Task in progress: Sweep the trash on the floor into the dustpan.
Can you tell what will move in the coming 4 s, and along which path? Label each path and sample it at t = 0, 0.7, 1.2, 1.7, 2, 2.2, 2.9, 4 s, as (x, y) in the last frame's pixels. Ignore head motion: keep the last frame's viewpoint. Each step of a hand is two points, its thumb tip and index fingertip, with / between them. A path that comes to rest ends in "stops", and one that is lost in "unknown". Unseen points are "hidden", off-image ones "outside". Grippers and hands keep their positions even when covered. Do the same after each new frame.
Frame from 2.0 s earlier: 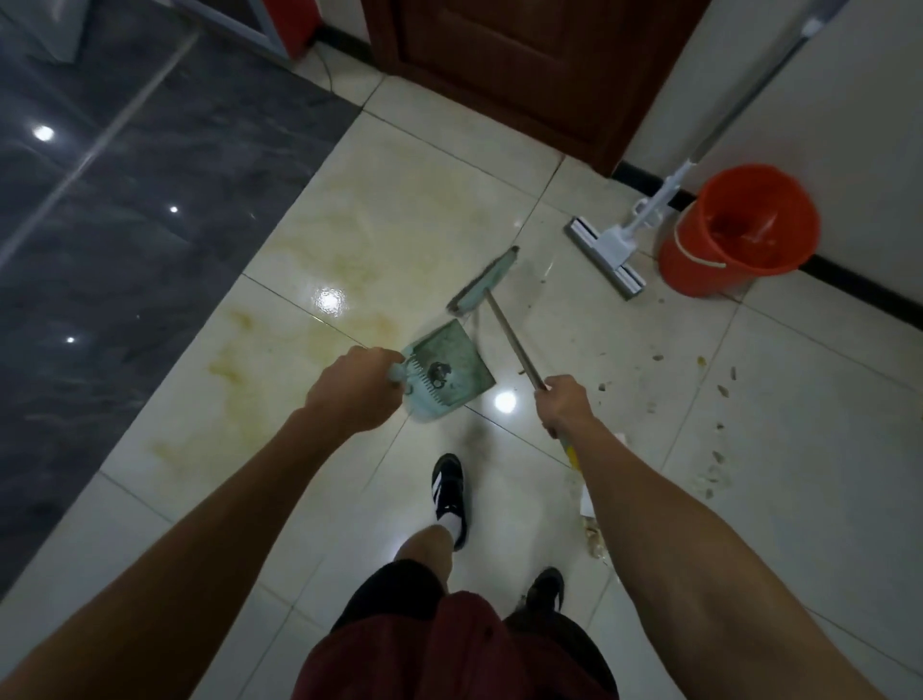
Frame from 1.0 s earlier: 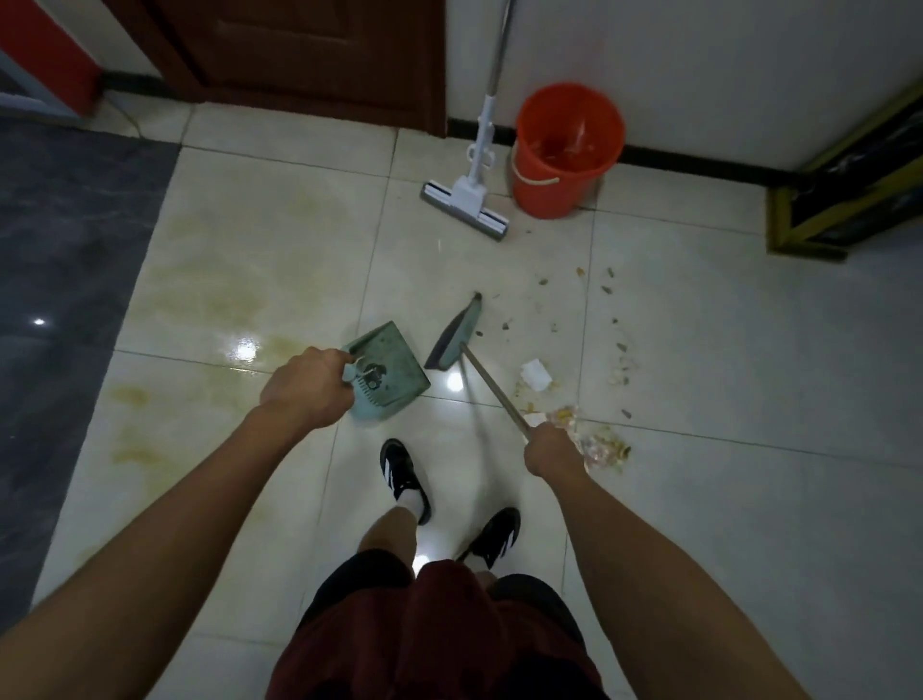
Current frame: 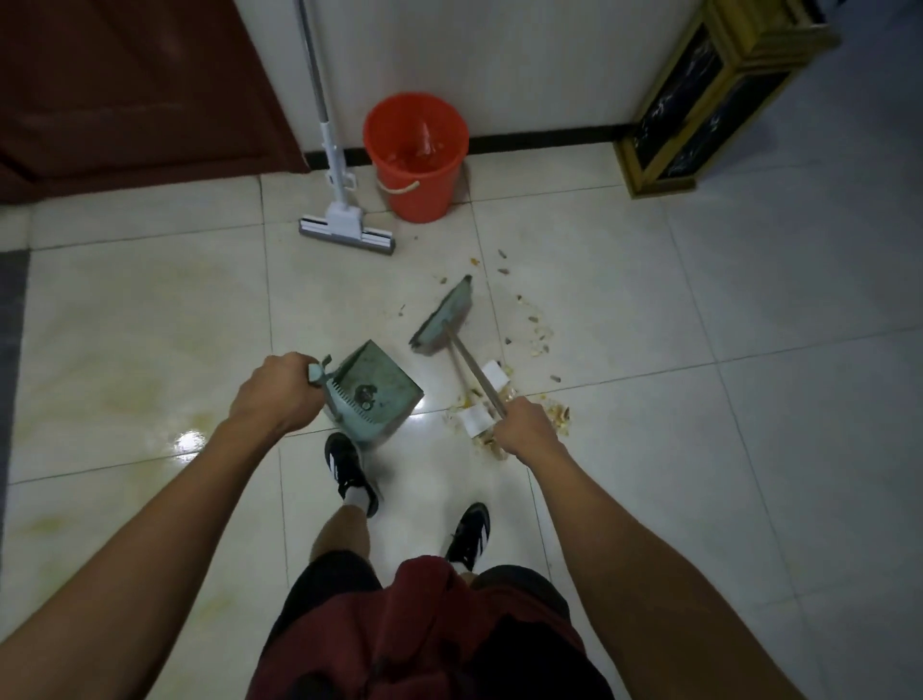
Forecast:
green long-handled dustpan: (371, 391) (177, 276) (216, 271) (326, 313) (378, 337) (390, 342) (319, 221) (380, 247)
green broom with yellow handle tip: (469, 359) (254, 246) (304, 263) (430, 331) (489, 374) (503, 376) (402, 221) (481, 309)
left hand: (315, 390)/(316, 396) (134, 287)/(142, 287) (160, 276)/(170, 276) (268, 311)/(276, 315) (325, 329)/(334, 329) (351, 321)/(356, 318) (283, 217)/(293, 220) (342, 235)/(351, 237)
right hand: (505, 426)/(506, 419) (305, 286)/(298, 292) (351, 313)/(356, 315) (467, 396)/(472, 394) (517, 445)/(518, 444) (520, 436)/(524, 430) (444, 277)/(443, 280) (496, 368)/(503, 373)

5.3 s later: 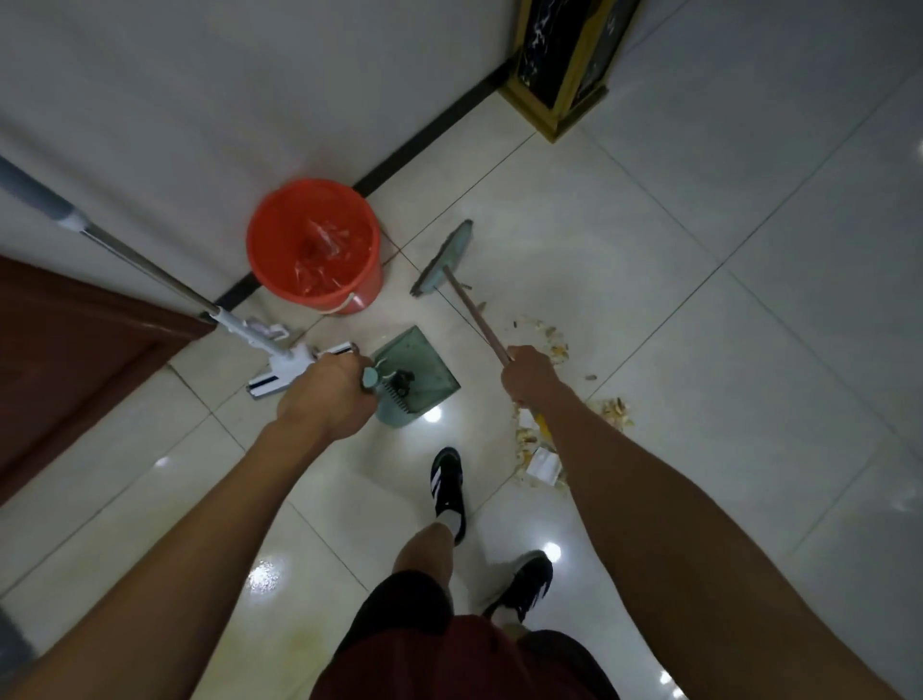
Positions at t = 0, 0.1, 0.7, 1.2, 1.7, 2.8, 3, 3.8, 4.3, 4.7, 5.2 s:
green long-handled dustpan: (411, 377) (412, 373) (486, 425) (529, 530) (539, 508) (521, 440) (522, 450) (532, 515) (521, 528) (520, 496) (511, 466)
green broom with yellow handle tip: (473, 309) (477, 308) (579, 434) (631, 567) (668, 536) (623, 473) (628, 462) (628, 563) (675, 584) (635, 601) (562, 540)
pile of paper, wrappers and food scraps: (555, 436) (555, 436) (555, 436) (571, 454) (563, 450) (563, 450) (563, 450) (563, 450) (563, 450) (563, 450) (532, 438)
left hand: (368, 389)/(369, 386) (364, 384)/(367, 382) (435, 429)/(437, 429) (482, 516)/(488, 506) (484, 486)/(487, 489) (474, 420)/(477, 415) (460, 428)/(467, 433) (480, 490)/(486, 487) (462, 488)/(466, 495) (465, 458)/(472, 464) (470, 439)/(477, 434)
right hand: (510, 371)/(510, 365) (514, 372)/(515, 371) (600, 521)/(596, 519) (643, 670)/(633, 665) (654, 631)/(640, 611) (581, 544)/(573, 527) (597, 521)/(591, 514) (580, 664)/(572, 643) (618, 680)/(621, 659) (596, 667)/(606, 654) (509, 628)/(519, 607)

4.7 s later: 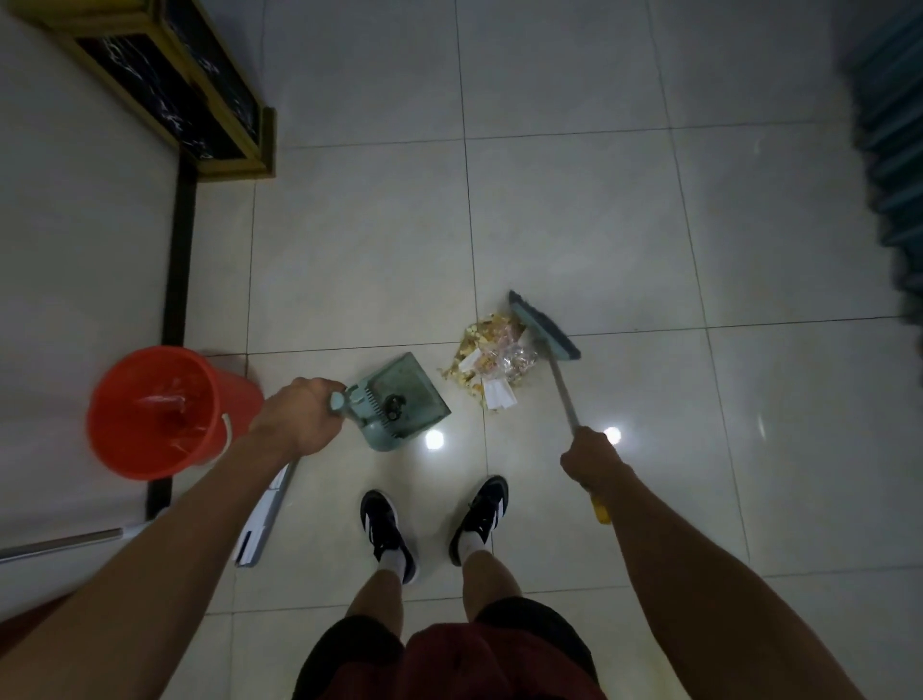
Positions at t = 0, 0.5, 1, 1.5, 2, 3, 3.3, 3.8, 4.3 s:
green long-handled dustpan: (398, 403) (376, 392) (342, 408) (315, 430) (258, 456) (276, 440) (309, 443) (336, 443) (335, 440)
green broom with yellow handle tip: (561, 387) (482, 403) (410, 436) (401, 433) (345, 388) (397, 431) (436, 443) (501, 446) (460, 481)
pile of paper, wrappers and food scraps: (490, 359) (463, 373) (398, 396) (388, 396) (345, 424) (359, 408) (381, 409) (396, 409) (396, 410)
left hand: (332, 419)/(340, 417) (326, 404)/(334, 397) (299, 427)/(312, 412) (267, 438)/(268, 434) (200, 469)/(194, 472) (224, 438)/(221, 445) (269, 437)/(266, 437) (295, 432)/(303, 429) (289, 433)/(303, 427)
right hand: (575, 452)/(581, 438) (500, 492)/(500, 473) (439, 528)/(440, 502) (459, 532)/(457, 498) (392, 463)/(394, 435) (441, 511)/(437, 522) (484, 530)/(475, 538) (531, 562)/(533, 542) (444, 556)/(459, 551)

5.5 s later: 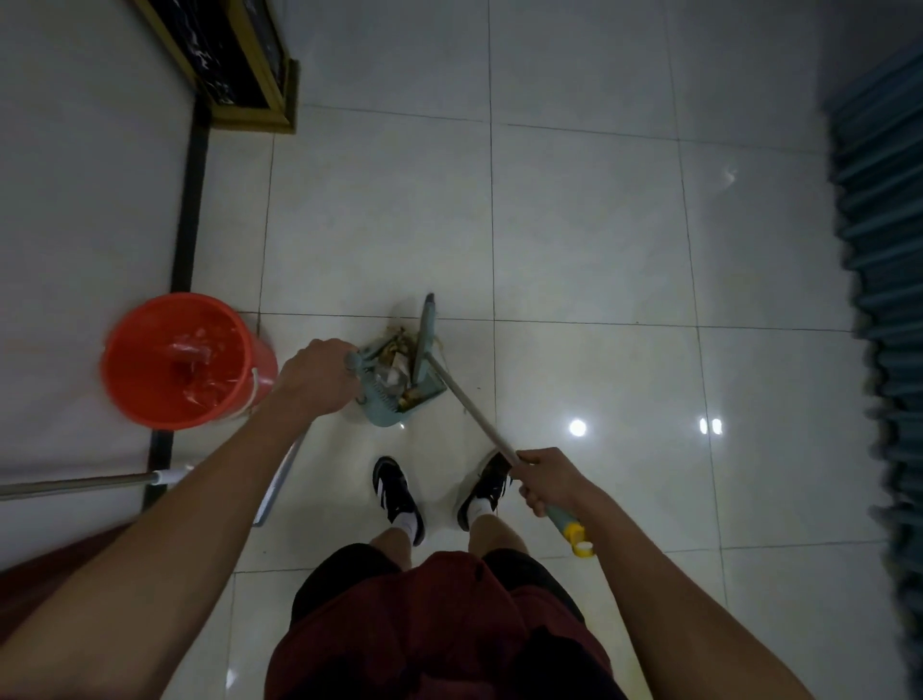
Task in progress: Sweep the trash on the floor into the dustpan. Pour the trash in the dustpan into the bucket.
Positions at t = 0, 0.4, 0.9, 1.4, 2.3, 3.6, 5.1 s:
green long-handled dustpan: (397, 377) (388, 373) (395, 382) (321, 414) (51, 635) (81, 553) (113, 443)
green broom with yellow handle tip: (461, 397) (463, 352) (466, 304) (416, 322) (288, 391) (321, 406) (344, 356)
pile of paper, wrappers and food scraps: (398, 364) (391, 365) (396, 366) (324, 393) (36, 615) (145, 544) hidden
left hand: (351, 378)/(348, 380) (322, 391)/(327, 397) (310, 438)/(321, 443) (208, 546)/(207, 544) outside (246, 577)/(239, 560) (259, 496)/(247, 485)
right hand: (515, 475)/(513, 467) (533, 428)/(528, 429) (548, 373)/(541, 363) (492, 370)/(492, 376) (368, 407)/(371, 406) (402, 425)/(404, 429) (418, 389)/(419, 394)

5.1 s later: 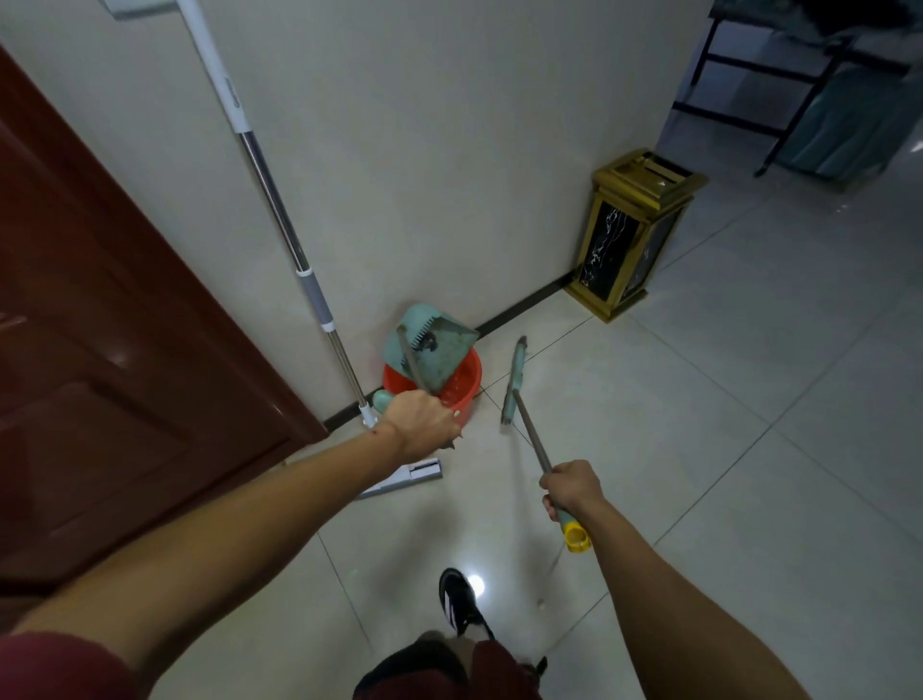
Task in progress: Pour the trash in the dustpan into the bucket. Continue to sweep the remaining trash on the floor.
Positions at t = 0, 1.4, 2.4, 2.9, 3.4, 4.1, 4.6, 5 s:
green long-handled dustpan: (428, 346) (560, 401) (585, 566) (595, 573) outside outside outside outside
green broom with yellow handle tip: (529, 424) (621, 430) (640, 470) (647, 485) (690, 653) outside outside outside
left hand: (438, 427)/(436, 419) (564, 488)/(553, 452) (623, 677)/(606, 646) (630, 682)/(618, 662) outside outside outside outside
right hand: (548, 487)/(545, 492) (672, 459)/(671, 461) (712, 502)/(707, 498) (723, 529)/(706, 513) outside/(755, 698) outside outside outside

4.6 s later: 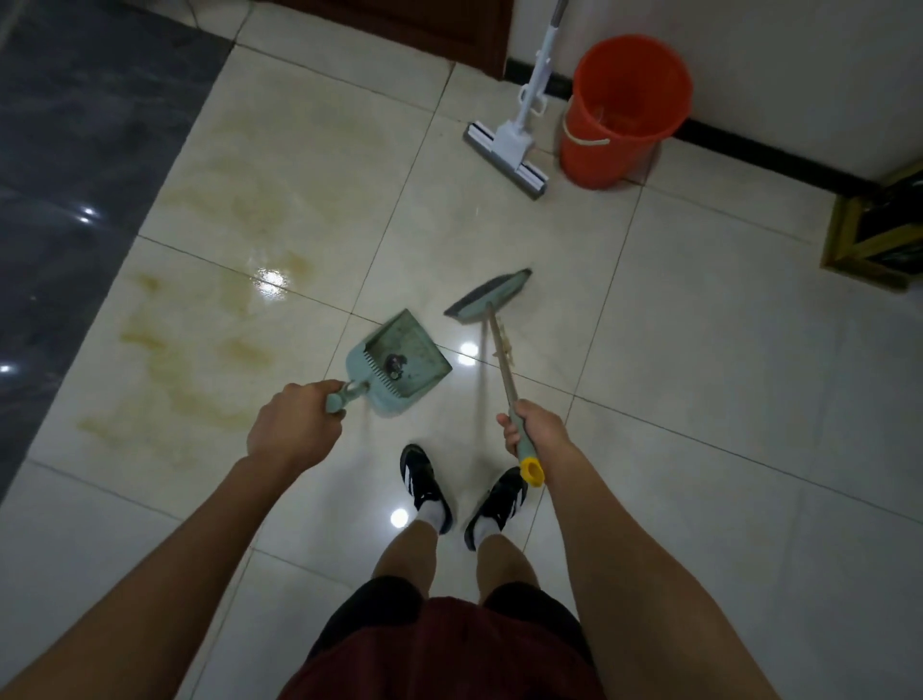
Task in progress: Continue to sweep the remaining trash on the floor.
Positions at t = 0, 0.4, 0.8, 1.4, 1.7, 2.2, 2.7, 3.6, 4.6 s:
green long-handled dustpan: (398, 362) (457, 388) (485, 406) (499, 393) (501, 399) (452, 417) (416, 421) (359, 451) (333, 456)
green broom with yellow handle tip: (502, 357) (551, 408) (594, 398) (576, 401) (547, 420) (538, 395) (523, 414) (468, 445) (429, 437)
left hand: (337, 409)/(344, 401) (394, 419)/(403, 410) (425, 419)/(432, 418) (448, 404)/(456, 395) (460, 398)/(466, 392) (403, 422)/(407, 416) (370, 423)/(363, 423) (324, 460)/(319, 451) (290, 471)/(288, 467)
right hand: (514, 412)/(506, 413) (562, 481)/(554, 484) (620, 490)/(616, 467) (616, 503)/(611, 475) (607, 518)/(591, 487) (595, 506)/(591, 472) (556, 494)/(562, 488) (536, 554)/(532, 529) (476, 543)/(475, 525)

